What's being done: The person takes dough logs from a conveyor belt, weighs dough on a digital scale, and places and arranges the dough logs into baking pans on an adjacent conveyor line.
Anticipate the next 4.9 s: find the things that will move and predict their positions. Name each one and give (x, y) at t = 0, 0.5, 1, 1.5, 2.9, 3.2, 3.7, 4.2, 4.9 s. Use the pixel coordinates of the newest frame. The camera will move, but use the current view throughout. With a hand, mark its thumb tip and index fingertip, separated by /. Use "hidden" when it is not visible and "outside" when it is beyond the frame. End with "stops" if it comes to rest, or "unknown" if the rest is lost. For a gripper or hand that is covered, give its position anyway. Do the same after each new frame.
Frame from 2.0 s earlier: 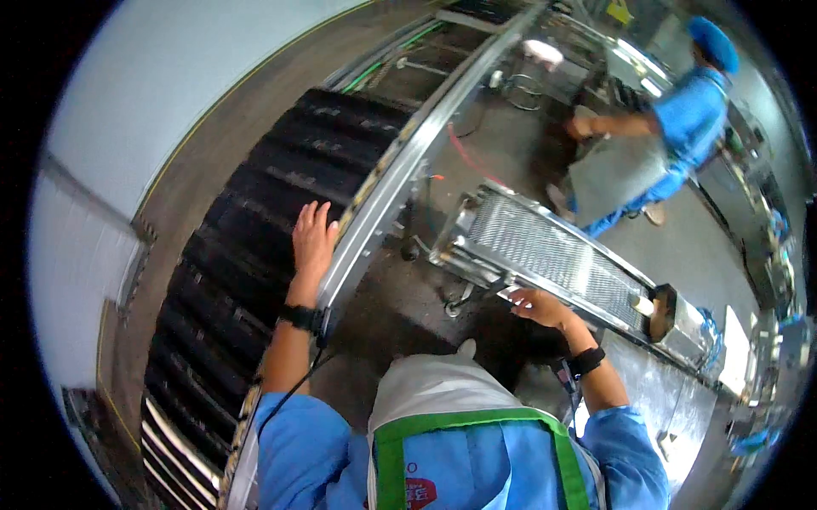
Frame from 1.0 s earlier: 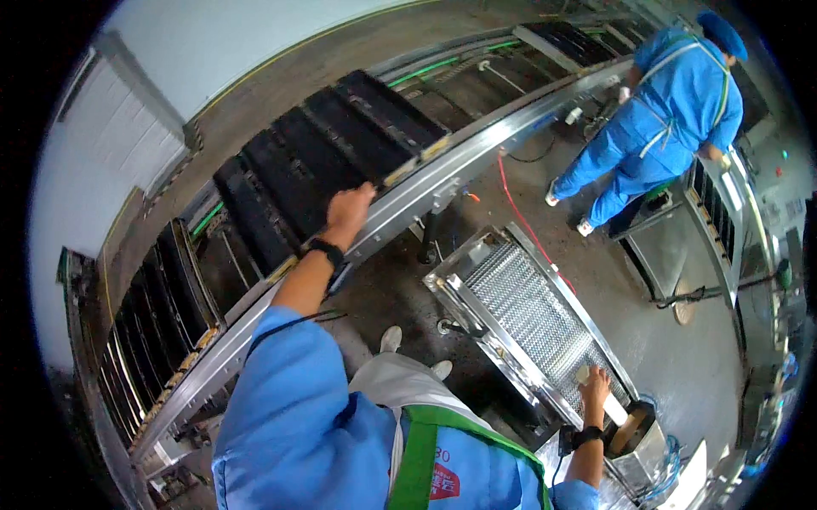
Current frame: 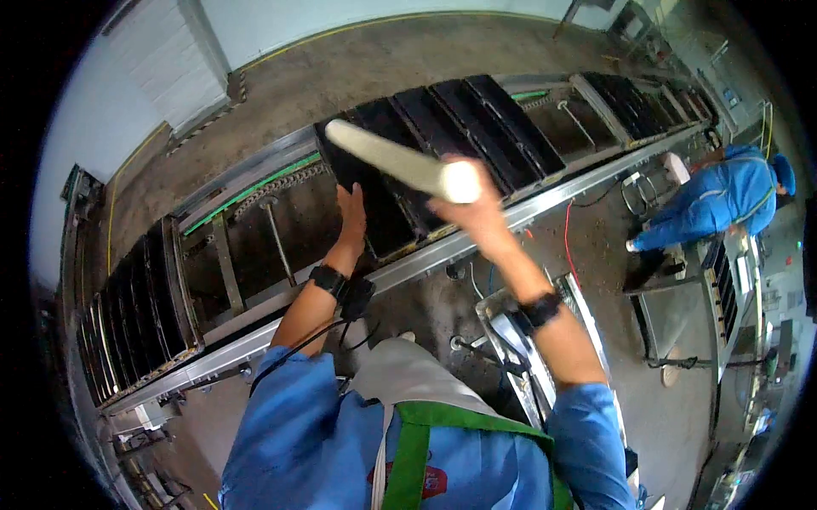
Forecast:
black five-slot baking pan: (434, 153) (492, 158) (526, 145) (504, 147) (532, 149) (523, 145) (512, 134) (520, 147) (511, 139)
pale dough log: (402, 162) (432, 174) (468, 167) (458, 160) stops
pale dough log: hidden (609, 444) (607, 447) (663, 379) (510, 160) stops
pale dough log: hidden hidden hidden hidden (605, 455) (644, 421) (581, 161) (525, 143) (505, 156)
left hand: (355, 181)/(340, 180) (436, 194)/(427, 171) (488, 198)/(480, 193) (489, 199)/(477, 194) (495, 194)/(483, 187) (486, 192)/(475, 184) (485, 193)/(474, 188) (476, 192)/(466, 184) (488, 174)/(483, 169)
right hand: (441, 201)/(448, 163) (568, 350)/(577, 335) (584, 427)/(589, 423) (692, 391)/(700, 380) (591, 444)/(598, 438) (655, 419)/(662, 413) (628, 202)/(636, 192) (589, 373)/(602, 361) (589, 454)/(597, 448)

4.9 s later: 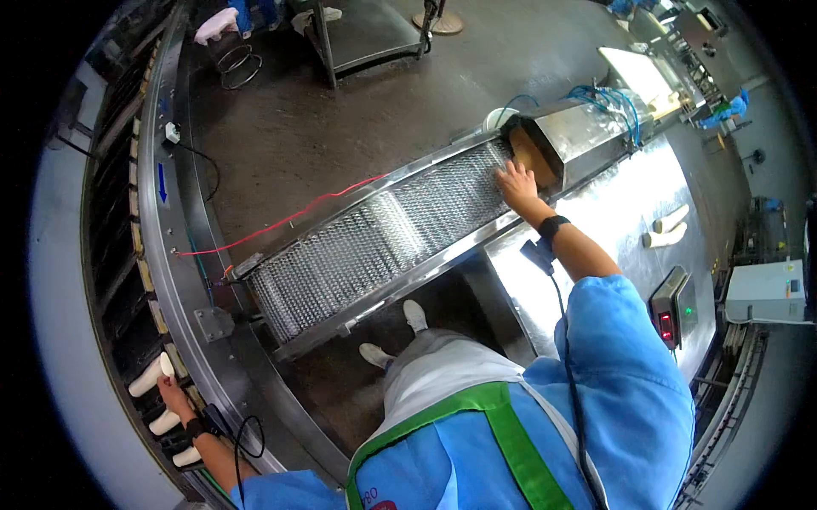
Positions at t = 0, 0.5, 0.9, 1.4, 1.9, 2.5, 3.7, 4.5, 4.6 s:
black five-slot baking pan: (138, 363) (162, 407) (176, 436) (190, 465) (193, 460) (200, 477) (175, 509) (70, 360) (70, 360)
black five-slot baking pan: (115, 210) (115, 210) (115, 210) (115, 210) (115, 210) (127, 297) (110, 402) (98, 298) (100, 283)
pale dough log: (151, 375) (161, 405) (177, 428) (192, 450) (220, 481) stops
pale dough log: hidden (513, 168) (193, 393) (174, 438) (168, 436) (185, 452) (182, 472) (176, 445) (176, 445)
pale dough log: hidden hidden hidden hidden hidden hidden (140, 412) (169, 426) (169, 426)
left hand: (171, 376)/(169, 382) (187, 399)/(188, 402) (215, 423)/(210, 422) (227, 442)/(221, 441) (185, 400)/(173, 400) (161, 316)/(161, 324) (208, 445)/(203, 447) (168, 254)/(156, 248) (170, 211)/(159, 205)
right hand: (504, 185)/(498, 171) (501, 162)/(501, 150) (258, 216)/(237, 146) (201, 398)/(182, 390) (452, 187)/(441, 162) (524, 160)/(523, 146) (153, 424)/(129, 419) (304, 183)/(300, 181) (337, 172)/(332, 170)

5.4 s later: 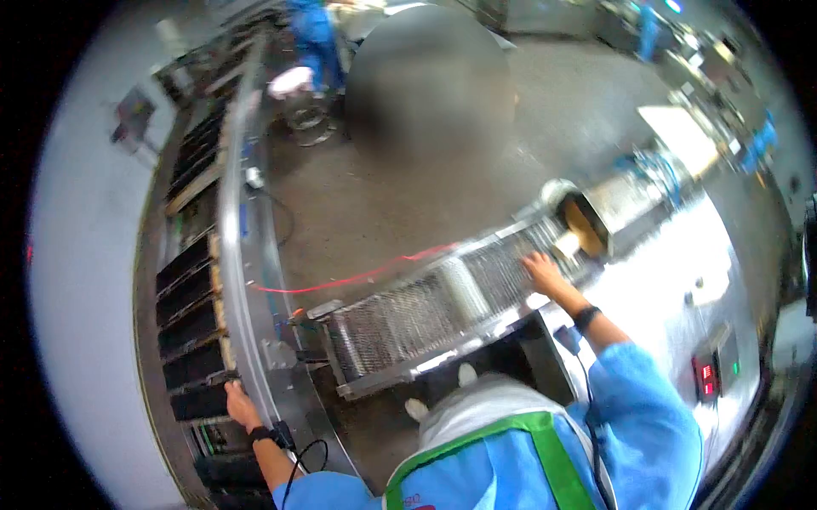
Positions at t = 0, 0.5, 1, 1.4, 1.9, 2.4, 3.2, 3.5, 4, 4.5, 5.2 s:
black five-slot baking pan: (194, 325) (180, 335) (166, 377) (167, 392) (168, 373) (167, 338) (168, 373) (161, 383) (159, 361) (169, 328) (164, 360)
pale dough log: (567, 245) (559, 243) (375, 270) (168, 422) (193, 412) (193, 399) stops
pale dough log: hidden hidden hidden hidden hidden (569, 239) (268, 352) (160, 342) (200, 425) stops
left hand: (235, 383)/(234, 386) (233, 379)/(232, 384) (220, 382)/(210, 383) (206, 409)/(207, 410) (226, 390)/(219, 391) (222, 382)/(221, 383) (220, 370)/(230, 379) (220, 372)/(227, 382) (224, 373)/(225, 382) (223, 366)/(228, 380) (227, 384)/(230, 396)
right hand: (526, 285)/(520, 261) (530, 264)/(526, 256) (391, 210)/(386, 174) (186, 391)/(185, 373) (407, 296)/(399, 280) (559, 256)/(552, 244) (379, 180)/(378, 153) (163, 302)/(162, 284) (384, 278)/(373, 260) (565, 262)/(560, 241) (539, 202)/(540, 195)

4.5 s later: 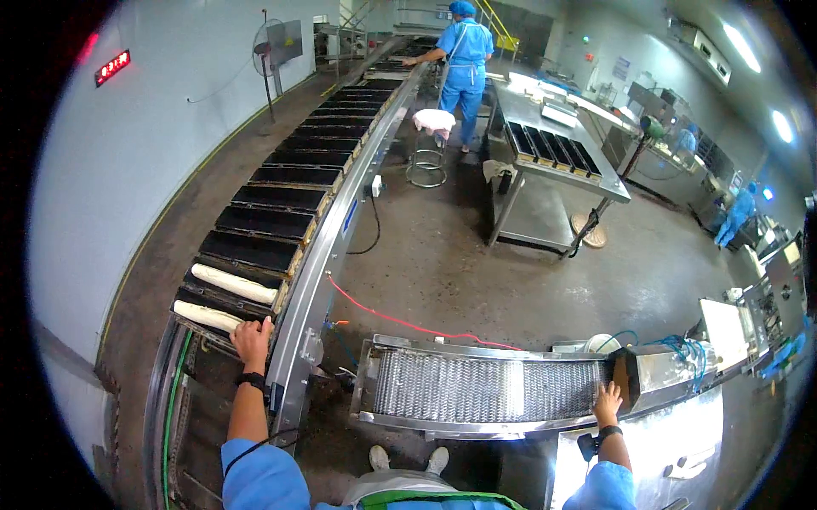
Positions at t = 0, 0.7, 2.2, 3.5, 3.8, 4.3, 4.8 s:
black five-slot baking pan: (253, 251) (233, 269) (221, 287) (206, 315) (209, 305) (234, 312) (218, 332)
pale dough log: (209, 317) (209, 317) (198, 376) (125, 354) (122, 324) (382, 258) (382, 258)
pale dough log: hidden (612, 368) (218, 317) stops
pale dough log: hidden hidden hidden (343, 235) (211, 265) (257, 271) (243, 311)
left hand: (266, 319)/(258, 333) (259, 337)/(250, 348) (221, 380)/(212, 376) (206, 407)/(200, 400) (204, 402)/(195, 392) (300, 303)/(291, 288) (277, 327)/(260, 330)
right hand: (596, 403)/(601, 384) (608, 345)/(611, 340) (570, 401)/(575, 382) (510, 175)/(509, 159) (290, 249)/(291, 241) (531, 322)/(532, 313) (621, 332)/(623, 322)

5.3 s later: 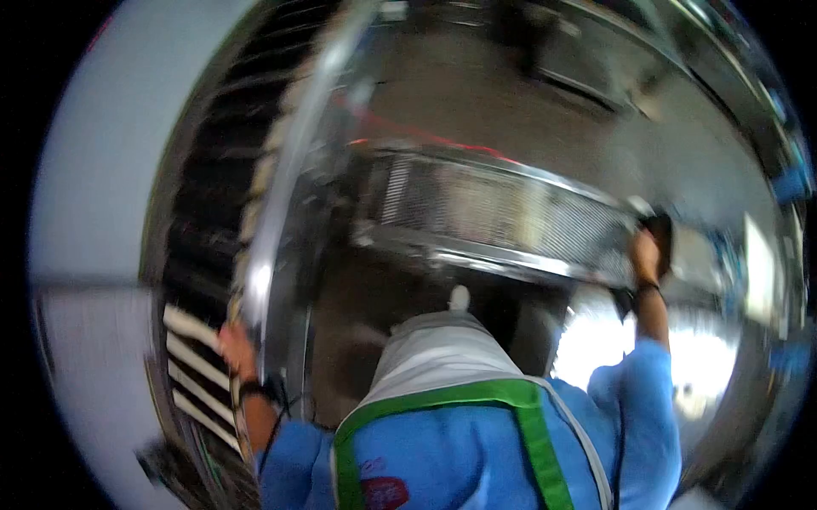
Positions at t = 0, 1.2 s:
black five-slot baking pan: (204, 357) (187, 360)
pale dough log: (194, 329) (171, 348)
right hand: (635, 239)/(637, 241) (280, 286)/(255, 283)

